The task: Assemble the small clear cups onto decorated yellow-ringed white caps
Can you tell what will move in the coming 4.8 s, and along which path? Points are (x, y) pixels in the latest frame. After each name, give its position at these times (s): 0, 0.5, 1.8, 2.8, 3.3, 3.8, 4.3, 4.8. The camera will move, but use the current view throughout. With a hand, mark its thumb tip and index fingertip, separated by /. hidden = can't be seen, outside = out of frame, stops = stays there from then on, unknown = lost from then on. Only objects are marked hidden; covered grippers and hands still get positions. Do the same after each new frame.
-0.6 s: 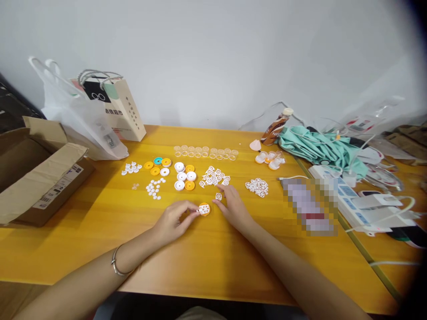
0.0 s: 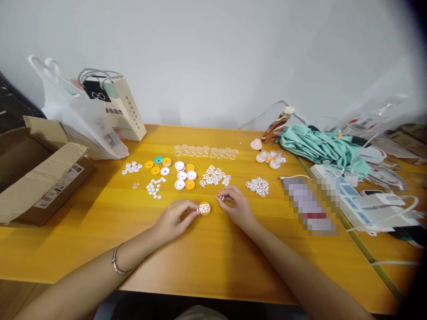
small printed white card: (220, 197) (213, 205) (207, 209) (207, 207) stops
left hand: (197, 213)/(199, 211) (197, 213)/(200, 212) (198, 215)/(200, 215) (204, 215)/(205, 205) stops
right hand: (218, 198)/(217, 198) (214, 208)/(215, 198) (205, 214)/(207, 207) (209, 208)/(201, 202) (209, 209)/(200, 202) (208, 210)/(199, 201) (234, 163)/(240, 151) (235, 155)/(243, 149)

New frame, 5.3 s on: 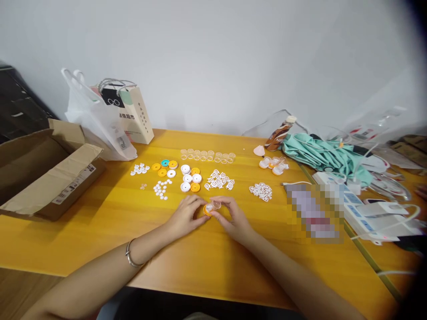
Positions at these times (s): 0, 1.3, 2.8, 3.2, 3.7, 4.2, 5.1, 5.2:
yellow-ringed white cap: (208, 211) (223, 206) (215, 203) stops
small printed white card: (209, 207) (222, 197) hidden (216, 193) stops
small clear cup: (216, 204) (226, 196) (215, 196) (221, 192) stops
left hand: (209, 216)/(210, 207) (212, 194)/(220, 177) (214, 196)/(209, 196) (211, 200)/(229, 183) (217, 194)/(217, 190) stops
right hand: (214, 213)/(214, 202) (223, 213)/(227, 178) (217, 207)/(215, 192) (224, 202)/(215, 194) (222, 200)/(218, 193) (222, 202)/(216, 193) (223, 200)/(217, 198) (221, 202)/(218, 197)

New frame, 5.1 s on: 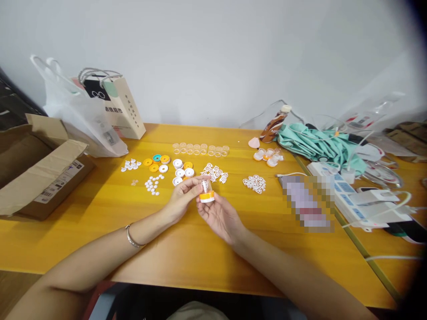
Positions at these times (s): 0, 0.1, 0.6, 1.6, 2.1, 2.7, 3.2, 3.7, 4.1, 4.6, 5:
yellow-ringed white cap: (207, 196) (206, 196) (203, 201) (207, 193) (206, 192) (224, 175) (261, 164) (265, 163) hidden hidden hidden
small printed white card: (206, 188) (205, 187) (202, 191) (205, 186) (205, 185) (230, 172) hidden hidden hidden hidden hidden
small clear cup: (206, 186) (205, 185) (202, 189) (204, 184) (204, 183) (230, 171) (266, 161) hidden hidden hidden hidden
left hand: (203, 186)/(206, 188) (204, 187)/(208, 186) (203, 193)/(211, 191) (206, 195)/(212, 189) (205, 194)/(213, 188) (209, 204)/(213, 189) (214, 226)/(225, 216) (214, 226)/(225, 216) (185, 159)/(187, 150) (164, 142)/(160, 138) (131, 160)/(132, 159)
right hand: (213, 193)/(207, 191) (210, 195)/(208, 190) (207, 199)/(204, 193) (208, 197)/(212, 195) (208, 195)/(209, 187) (225, 175)/(228, 172) (258, 166)/(267, 158) (263, 163)/(267, 163) (263, 163)/(267, 169) (260, 164)/(264, 171) (257, 164)/(261, 171)

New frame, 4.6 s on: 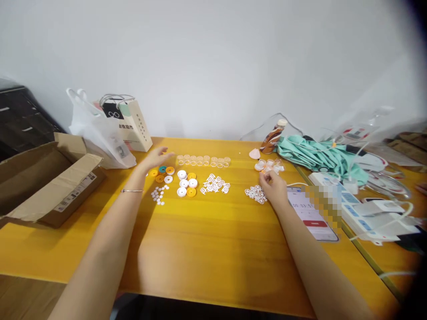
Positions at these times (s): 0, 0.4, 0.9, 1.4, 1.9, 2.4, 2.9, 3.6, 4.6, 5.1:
small white disc: hidden (140, 172) (166, 193) (208, 229) (208, 229) (208, 229) hidden hidden hidden hidden
round white cap: (168, 180) (168, 180) (168, 180) (168, 180) (168, 180) (196, 200) (207, 225) (206, 214) (207, 213) (206, 208)
left hand: (170, 155)/(166, 150) (139, 171)/(140, 171) (191, 198)/(189, 201) (199, 210)/(198, 207) (172, 182)/(168, 176) (192, 206)/(194, 196) (205, 232)/(209, 225) (204, 221)/(207, 211) (168, 190)/(171, 187) (142, 189)/(142, 190)
right hand: (261, 174)/(265, 181) (257, 175)/(262, 182) (257, 175)/(261, 182) (257, 175)/(261, 182) (256, 175)/(260, 182) (256, 176)/(259, 183) (255, 177)/(258, 183) (207, 219)/(208, 213) (209, 217)/(206, 212) (207, 213)/(203, 207)

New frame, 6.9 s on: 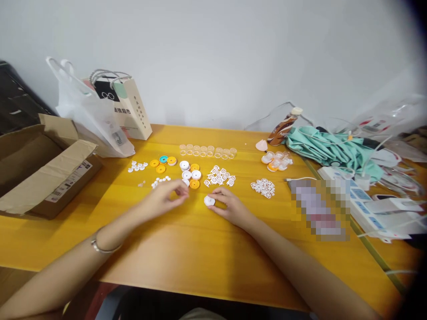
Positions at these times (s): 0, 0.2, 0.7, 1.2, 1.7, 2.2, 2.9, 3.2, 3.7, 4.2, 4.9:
left hand: (183, 195)/(185, 194) (206, 199)/(209, 197) (207, 197)/(209, 194) (207, 202)/(212, 200) (201, 206)/(210, 198) (201, 206)/(210, 199) (201, 207)/(210, 200) (202, 207)/(210, 201) (201, 208)/(210, 202) (204, 211)/(210, 203) (159, 175)/(159, 177)

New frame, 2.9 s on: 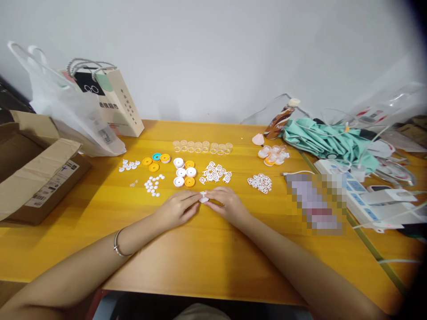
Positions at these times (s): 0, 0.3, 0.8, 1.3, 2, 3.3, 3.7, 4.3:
left hand: (197, 205)/(205, 198) (197, 206)/(206, 199) (197, 206)/(205, 199) (199, 209)/(205, 201) (151, 174)/(152, 176) (151, 179)/(152, 179) stops

